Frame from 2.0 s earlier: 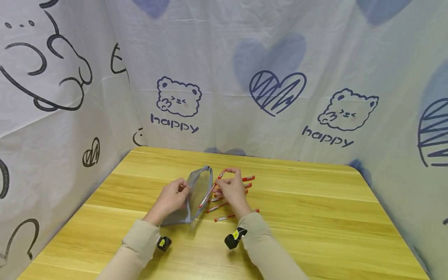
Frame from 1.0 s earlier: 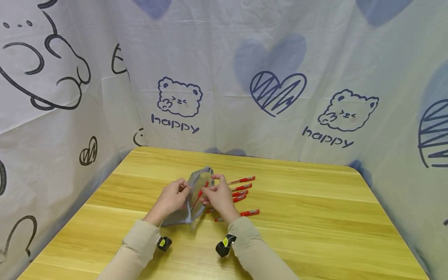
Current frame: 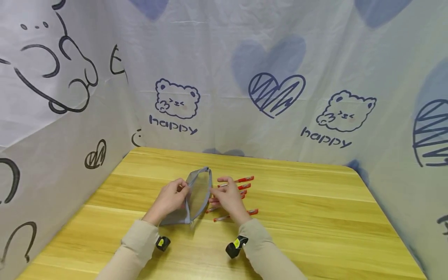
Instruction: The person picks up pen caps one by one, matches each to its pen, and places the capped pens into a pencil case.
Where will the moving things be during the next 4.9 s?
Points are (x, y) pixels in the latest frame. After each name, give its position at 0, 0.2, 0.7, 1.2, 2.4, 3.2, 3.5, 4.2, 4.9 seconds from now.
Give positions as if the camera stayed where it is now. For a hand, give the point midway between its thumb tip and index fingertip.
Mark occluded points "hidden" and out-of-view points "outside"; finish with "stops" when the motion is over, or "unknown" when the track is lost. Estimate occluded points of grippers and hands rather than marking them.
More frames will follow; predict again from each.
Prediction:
red capped gel pen: (231, 216) (231, 216) (231, 216) (231, 216) (235, 217) (244, 210) (243, 210) (246, 212) (248, 210)
right hand: (213, 182) (216, 182) (229, 186) (241, 191) (247, 204) (252, 197) (252, 197) (251, 194) (250, 194)

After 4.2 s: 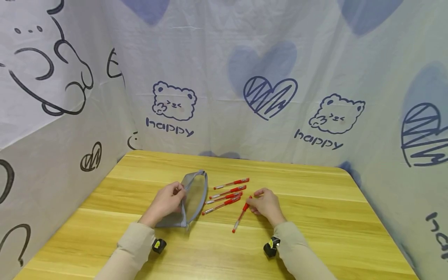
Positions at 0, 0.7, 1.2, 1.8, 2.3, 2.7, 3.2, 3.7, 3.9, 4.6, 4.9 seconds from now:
red capped gel pen: (242, 214) (244, 211) (245, 211) (246, 210) (246, 210) (240, 206) (231, 201) (221, 196) (217, 195) (203, 194) (198, 196)
right hand: (247, 195) (246, 195) (245, 195) (245, 194) (245, 192) (240, 187) (231, 183) (223, 178) (220, 177) (208, 174) (206, 176)

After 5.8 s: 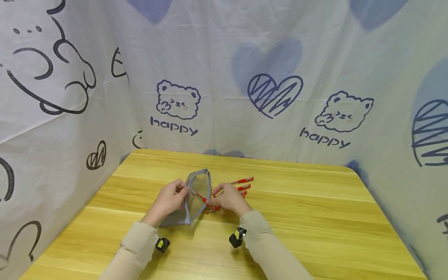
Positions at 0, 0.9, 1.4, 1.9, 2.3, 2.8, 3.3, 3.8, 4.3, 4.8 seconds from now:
red capped gel pen: (223, 205) (223, 205) (223, 205) (223, 205) (223, 205) (223, 205) (223, 205) (225, 205) (230, 208) (240, 209)
right hand: (210, 196) (206, 191) (194, 193) (202, 191) (209, 189) (219, 191) (225, 195) (226, 198) (230, 200) (238, 200)

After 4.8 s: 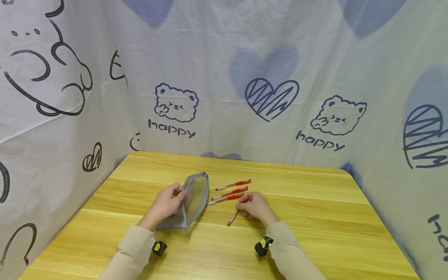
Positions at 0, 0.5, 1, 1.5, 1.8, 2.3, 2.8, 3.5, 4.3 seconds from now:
red capped gel pen: (237, 212) (249, 207) (256, 204) (257, 203) (258, 203) (258, 202) (255, 201) (242, 195) (222, 192)
right hand: (236, 202) (245, 198) (252, 195) (254, 193) (254, 194) (254, 194) (252, 192) (240, 185) (221, 182)

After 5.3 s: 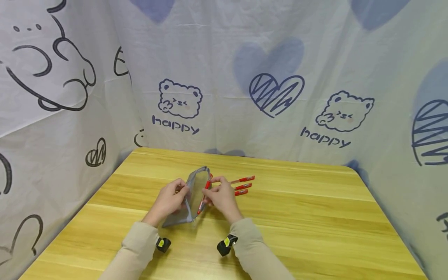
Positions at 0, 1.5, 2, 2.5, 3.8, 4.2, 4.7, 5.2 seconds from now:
red capped gel pen: (231, 195) (231, 195) (231, 195) (231, 195) (235, 194) (245, 193) (255, 192) (256, 193)
right hand: (205, 183) (212, 183) (218, 185) (228, 185) (242, 185) (252, 184) (261, 183) (259, 182)

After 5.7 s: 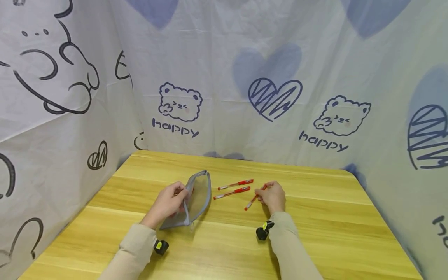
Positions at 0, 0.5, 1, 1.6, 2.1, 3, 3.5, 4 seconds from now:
red capped gel pen: (255, 198) (257, 198) (257, 199) (257, 200) (259, 198) (260, 197) (254, 195) (242, 192)
right hand: (257, 186) (257, 186) (256, 188) (256, 189) (257, 186) (259, 184) (255, 182) (243, 178)

